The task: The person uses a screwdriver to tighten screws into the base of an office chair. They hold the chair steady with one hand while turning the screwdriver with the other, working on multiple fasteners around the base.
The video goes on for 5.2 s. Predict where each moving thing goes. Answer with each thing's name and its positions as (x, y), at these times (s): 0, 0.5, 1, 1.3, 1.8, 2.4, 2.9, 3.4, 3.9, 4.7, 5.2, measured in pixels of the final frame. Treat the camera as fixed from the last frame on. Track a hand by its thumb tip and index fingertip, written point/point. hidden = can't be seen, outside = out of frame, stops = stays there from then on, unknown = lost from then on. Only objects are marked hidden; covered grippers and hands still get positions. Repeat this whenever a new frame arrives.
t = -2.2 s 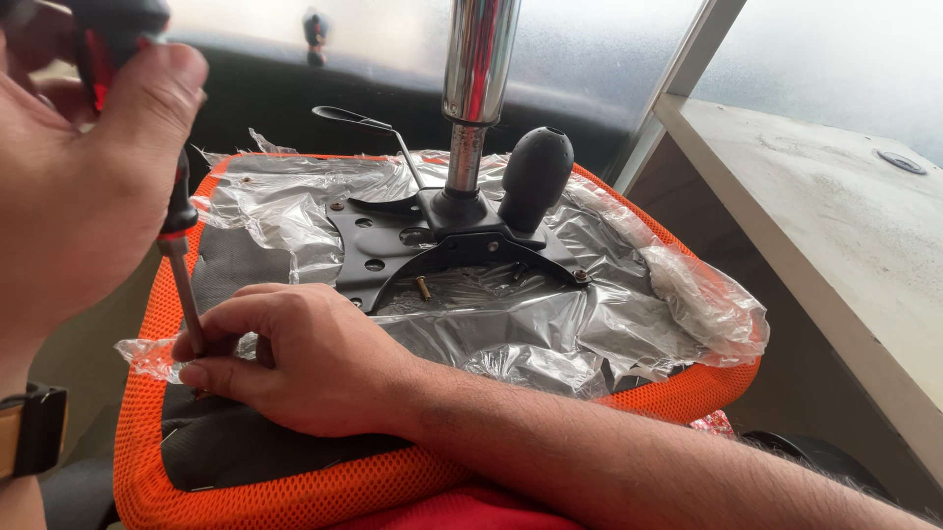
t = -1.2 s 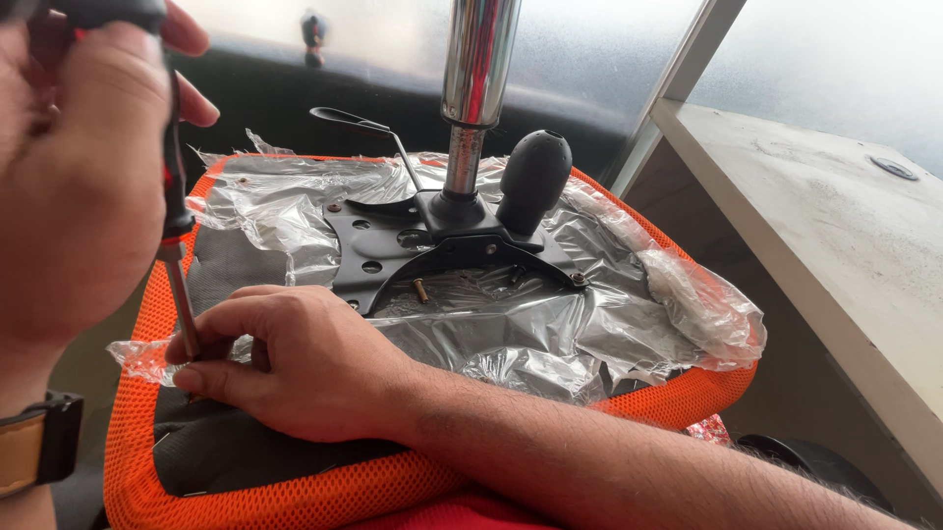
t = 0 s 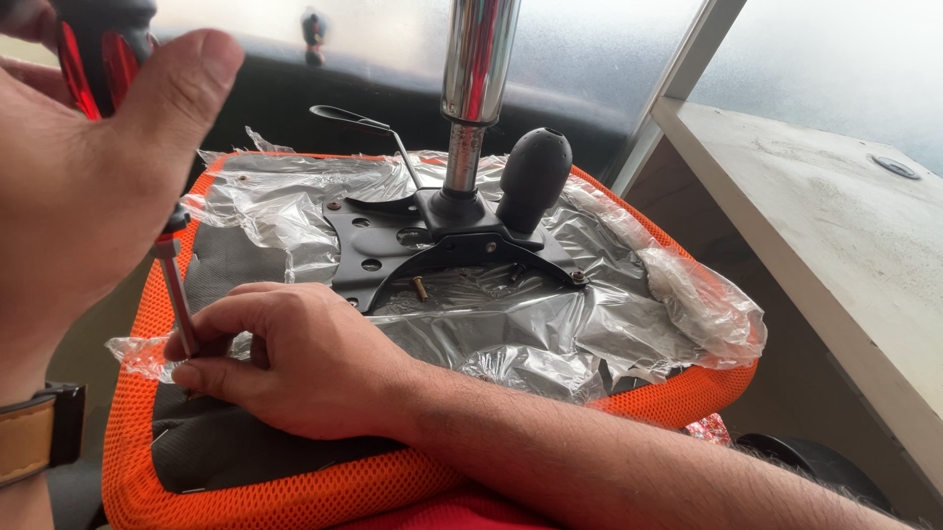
red and black screwdriver: (169, 228) (174, 209) (183, 230) (173, 218) (194, 244) (200, 224) (197, 282) (203, 309) (163, 84) (256, 55) (254, 60)
small brass screw: hidden hidden hidden hidden (193, 394) (194, 392) (197, 392) (198, 387) (201, 376) (200, 385) (197, 388)
left hand: (182, 55)/(166, 135) (192, 40)/(186, 118) (212, 69)/(204, 89) (185, 67)/(193, 86) (227, 75)/(204, 76) (163, 44)/(193, 86) (213, 63)/(214, 96) (225, 80)/(236, 94) (239, 85)/(196, 92) (263, 80)/(264, 8) (283, 88)/(234, 20)
right hand: (180, 380)/(179, 353) (179, 379)/(191, 362) (176, 379)/(177, 354) (178, 378)/(188, 361) (176, 375)/(178, 355) (180, 373)/(181, 353) (183, 371)/(180, 350) (187, 370)/(181, 342) (199, 341)/(173, 305) (188, 357)/(188, 330) (193, 361)/(193, 336)

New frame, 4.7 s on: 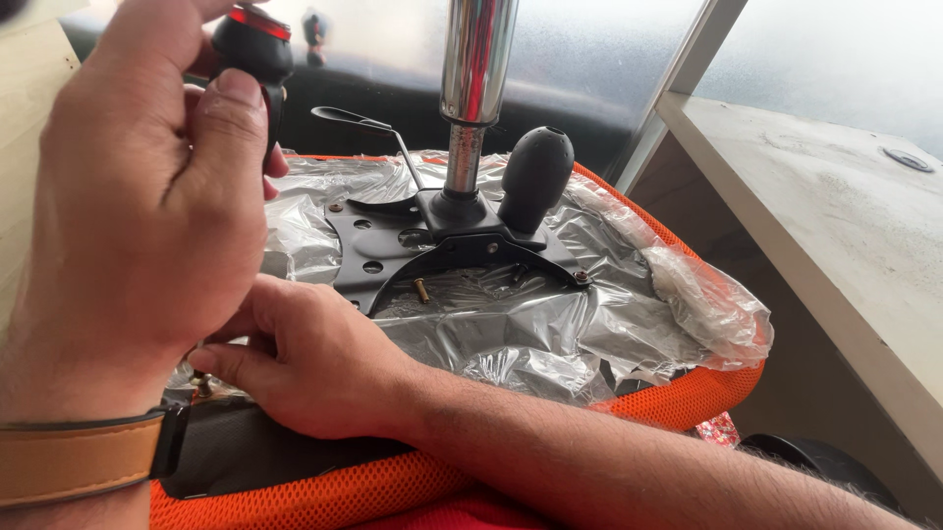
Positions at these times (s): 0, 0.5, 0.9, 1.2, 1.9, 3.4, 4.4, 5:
red and black screwdriver: (253, 56) (251, 61) (267, 111) (281, 64) (288, 71) (255, 52) (247, 78) (237, 51)
left hand: (260, 81)/(260, 8) (280, 89)/(231, 21) (346, 128)/(276, 19) (285, 100)/(285, 8) (306, 96)/(294, 2) (263, 74)/outside (292, 86)/outside (270, 71)/(208, 3)
right hand: (189, 358)/(190, 331) (194, 362)/(194, 337) (189, 371)/(190, 343) (202, 374)/(208, 344) (196, 384)/(214, 342) (222, 392)/(233, 358) (205, 388)/(217, 350) (205, 389)/(222, 354)

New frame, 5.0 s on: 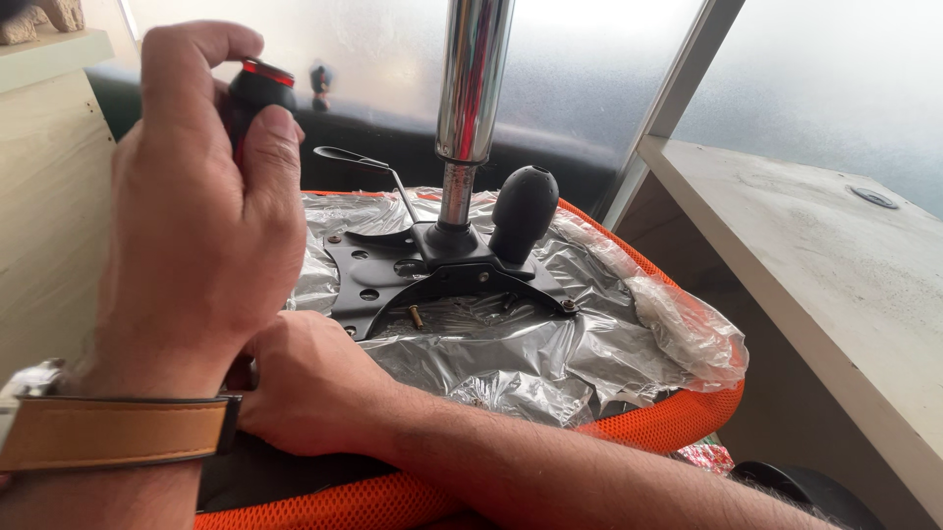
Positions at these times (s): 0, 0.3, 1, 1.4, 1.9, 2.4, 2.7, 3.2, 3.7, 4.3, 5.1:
red and black screwdriver: (258, 97) (197, 110) (224, 89) (231, 90) (265, 104) (235, 91) (188, 111) (164, 99) (174, 73) (208, 133) (261, 144)
left hand: (286, 114)/(235, 58) (244, 120)/(153, 58) (261, 103)/(237, 62) (236, 123)/(231, 61) (284, 149)/(252, 65) (242, 127)/(242, 84) (232, 120)/(203, 94) (211, 114)/(180, 87) (185, 104)/(193, 100) (170, 42)/(218, 104) (210, 89)/(245, 115)
right hand: (208, 408)/(225, 374) (211, 424)/(219, 397) (217, 415)/(217, 392) (198, 418)/(222, 389) (214, 414)/(225, 386) (211, 417)/(209, 392) (201, 418)/(210, 391) (209, 424)/(220, 400) (199, 429)/(228, 392) (205, 433)/(218, 385) (202, 426)/(231, 395)

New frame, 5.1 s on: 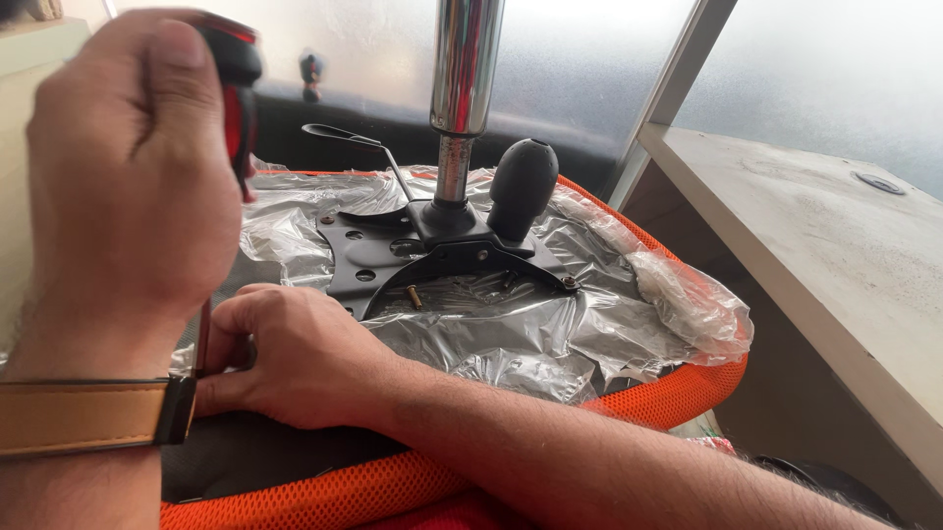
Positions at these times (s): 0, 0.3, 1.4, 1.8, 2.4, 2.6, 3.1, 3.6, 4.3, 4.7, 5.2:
red and black screwdriver: (236, 103) (175, 82) (92, 39) (110, 72) (119, 81) (199, 95) (190, 88) (191, 81) (172, 89) (91, 71) (175, 76)
left hand: (175, 36)/(218, 72) (228, 91)/(151, 62) (138, 15)/(147, 52) (138, 32)/(158, 64) (163, 33)/(191, 80) (136, 20)/(204, 113) (157, 29)/(185, 50) (157, 32)/(150, 26) (228, 75)/(143, 47) (138, 90)/(118, 66) (127, 34)/(170, 80)
right hand: (186, 411)/(218, 380) (192, 414)/(211, 388) (182, 407)/(179, 377) (189, 410)/(195, 372) (184, 406)/(183, 372) (180, 405)/(209, 377) (182, 409)/(195, 379) (192, 412)/(196, 383) (192, 403)/(202, 376) (194, 406)/(194, 383) (194, 404)/(197, 383)

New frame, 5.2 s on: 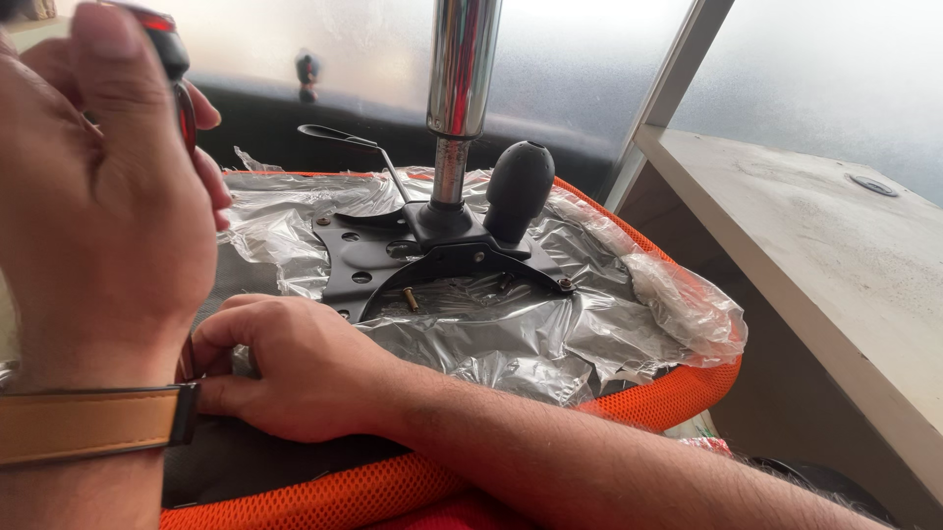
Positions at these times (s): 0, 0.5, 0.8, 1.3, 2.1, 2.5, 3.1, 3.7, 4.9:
red and black screwdriver: (175, 81) (170, 92) (131, 84) (146, 92) (195, 98) (147, 86) (129, 81) (129, 81) (186, 83)
left hand: (127, 39)/(170, 85) (104, 38)/(156, 108) (179, 56)/(175, 76) (172, 45)/(156, 104) (130, 56)/(171, 77) (214, 63)/(180, 65) (180, 67)/(165, 73) (191, 55)/(183, 75) (133, 17)/(158, 51)

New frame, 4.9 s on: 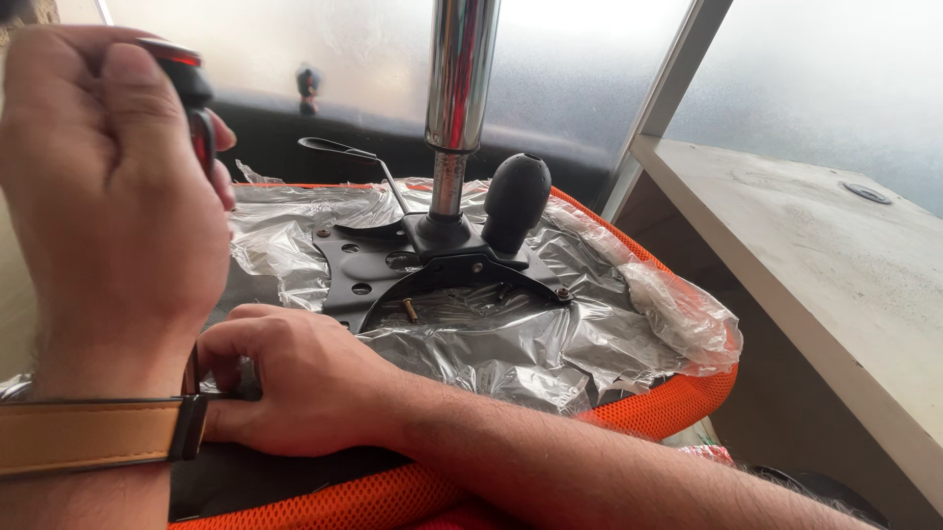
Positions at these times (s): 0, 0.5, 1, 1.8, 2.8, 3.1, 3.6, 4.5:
red and black screwdriver: (193, 103) (195, 91) (166, 109) (184, 97) (136, 103) (100, 75) (188, 123) (158, 79)
left hand: (144, 42)/(167, 73) (160, 72)/(173, 76) (211, 81)/(168, 70) (161, 73)/(153, 41) (191, 119)/(142, 100) (140, 111)/(146, 103) (238, 134)/(187, 88) (199, 102)/(189, 50)
right hand: (195, 433)/(209, 388) (196, 422)/(211, 389) (200, 423)/(199, 396) (200, 428)/(197, 395) (203, 417)/(198, 390) (199, 430)/(193, 396) (217, 413)/(204, 392) (200, 420)/(198, 395)

